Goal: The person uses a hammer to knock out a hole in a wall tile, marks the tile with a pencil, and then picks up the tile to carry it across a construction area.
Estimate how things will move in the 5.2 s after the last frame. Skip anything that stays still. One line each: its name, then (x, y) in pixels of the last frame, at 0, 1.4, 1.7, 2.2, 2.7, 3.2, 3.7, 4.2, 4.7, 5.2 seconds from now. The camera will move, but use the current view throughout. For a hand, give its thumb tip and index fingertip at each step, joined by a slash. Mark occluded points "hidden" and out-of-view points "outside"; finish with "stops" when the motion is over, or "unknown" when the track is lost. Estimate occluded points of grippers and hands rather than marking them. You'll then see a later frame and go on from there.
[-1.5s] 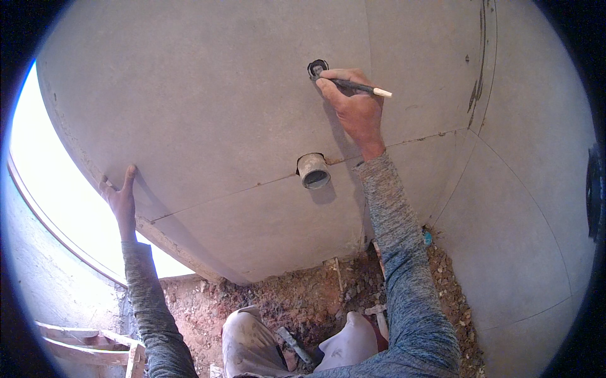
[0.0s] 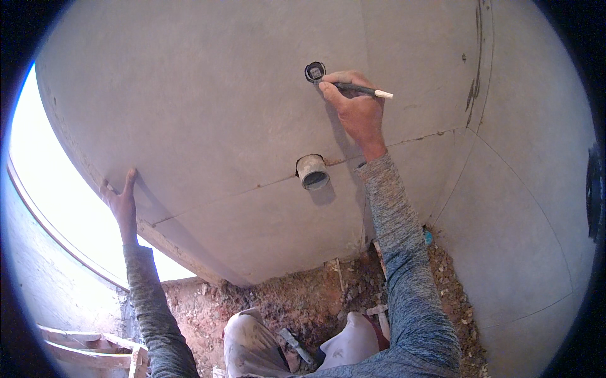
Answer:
black marker with white end: (359, 89) (368, 86) (369, 86) (366, 78) (360, 78) (355, 79) (366, 80) stops
right hand: (327, 85)/(329, 82) (337, 79)/(340, 77) (338, 76)/(341, 75) (333, 69)/(337, 67) (325, 69)/(330, 64) (323, 71)/(327, 66) (335, 66)/(338, 63) (334, 68)/(338, 66) stops

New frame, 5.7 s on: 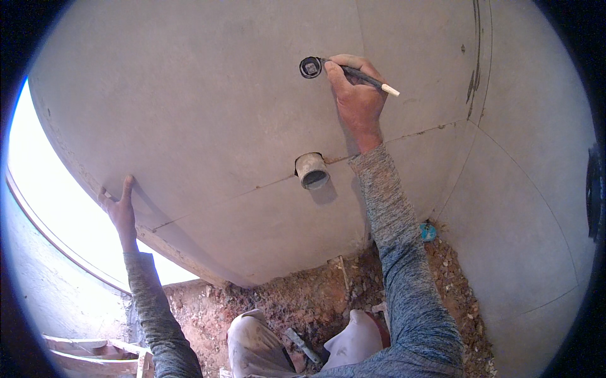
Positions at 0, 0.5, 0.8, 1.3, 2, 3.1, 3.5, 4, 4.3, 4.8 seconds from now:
black marker with white end: (364, 77) (365, 81) (364, 80) (366, 85) (366, 83) (361, 91) (357, 90) (353, 90) (365, 87) (370, 88)
right hand: (331, 66)/(335, 65) (332, 71)/(338, 70) (332, 70)/(338, 69) (333, 75)/(338, 74) (333, 72)/(338, 71) (330, 83)/(335, 82) (328, 84)/(331, 82) (322, 85)/(326, 81) (334, 77)/(336, 74) (338, 76)/(341, 72)

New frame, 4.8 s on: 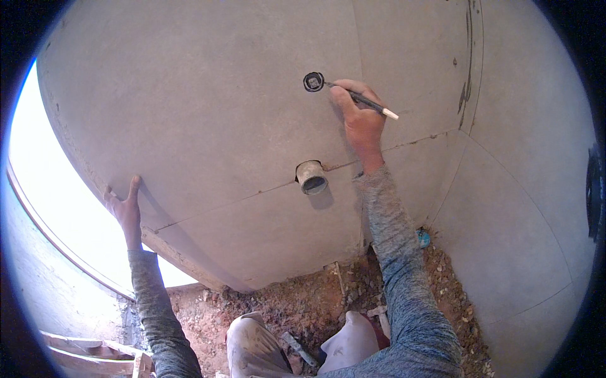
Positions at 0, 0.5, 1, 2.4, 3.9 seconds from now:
large grey tile with a round hole: (214, 95) (214, 96) (216, 99) hidden (201, 94)
black marker with white end: (365, 101) (345, 90) (346, 92) (348, 90) (376, 34)
right hand: (336, 90)/(339, 85) (317, 82)/(319, 80) (316, 84)/(319, 80) (316, 87)/(318, 85) (362, 33)/(364, 44)

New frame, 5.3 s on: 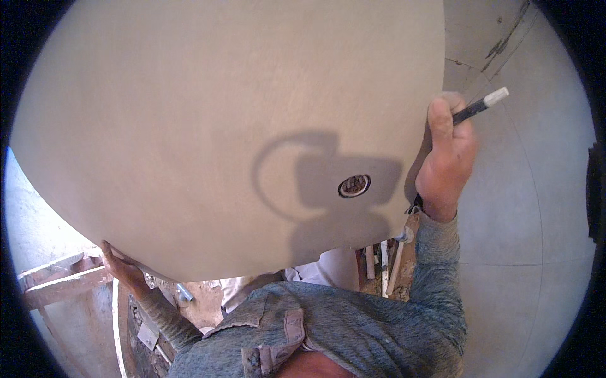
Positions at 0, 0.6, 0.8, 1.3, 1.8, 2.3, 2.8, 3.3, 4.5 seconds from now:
large grey tile with a round hole: (241, 118) (222, 161) (225, 169) (231, 186) (243, 195) (239, 193) (237, 195) (237, 195) (207, 194)
black marker with white end: (472, 110) (399, 151) (376, 158) (365, 162) (371, 164) hidden hidden hidden hidden
left hand: (102, 242)/(110, 232) (114, 275)/(114, 267) (120, 280)/(124, 269) (127, 281)/(126, 275) (114, 261)/(121, 253) (114, 264)/(122, 256) (115, 264)/(122, 258) (117, 268)/(115, 261) (119, 268)/(119, 263)
right hand: (438, 102)/(426, 107) (371, 154)/(369, 155) (355, 163)/(353, 167) (344, 168)/(344, 170) (363, 170)/(353, 174) (353, 185)/(353, 194) (344, 196)/(331, 193) (342, 212)/(333, 199) (337, 171)/(337, 162)

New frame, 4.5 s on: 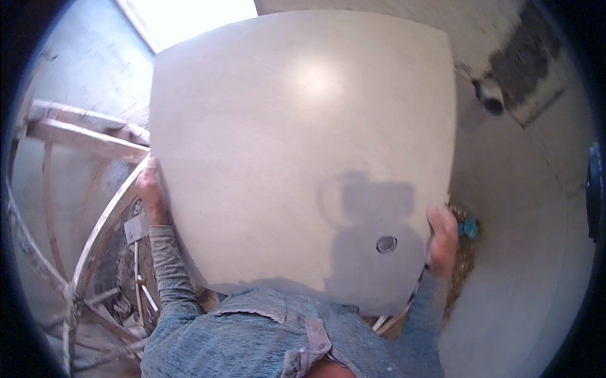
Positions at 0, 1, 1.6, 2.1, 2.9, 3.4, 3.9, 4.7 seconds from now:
left hand: (152, 162)/(154, 157) (88, 41)/(113, 38) outside outside outside outside outside outside

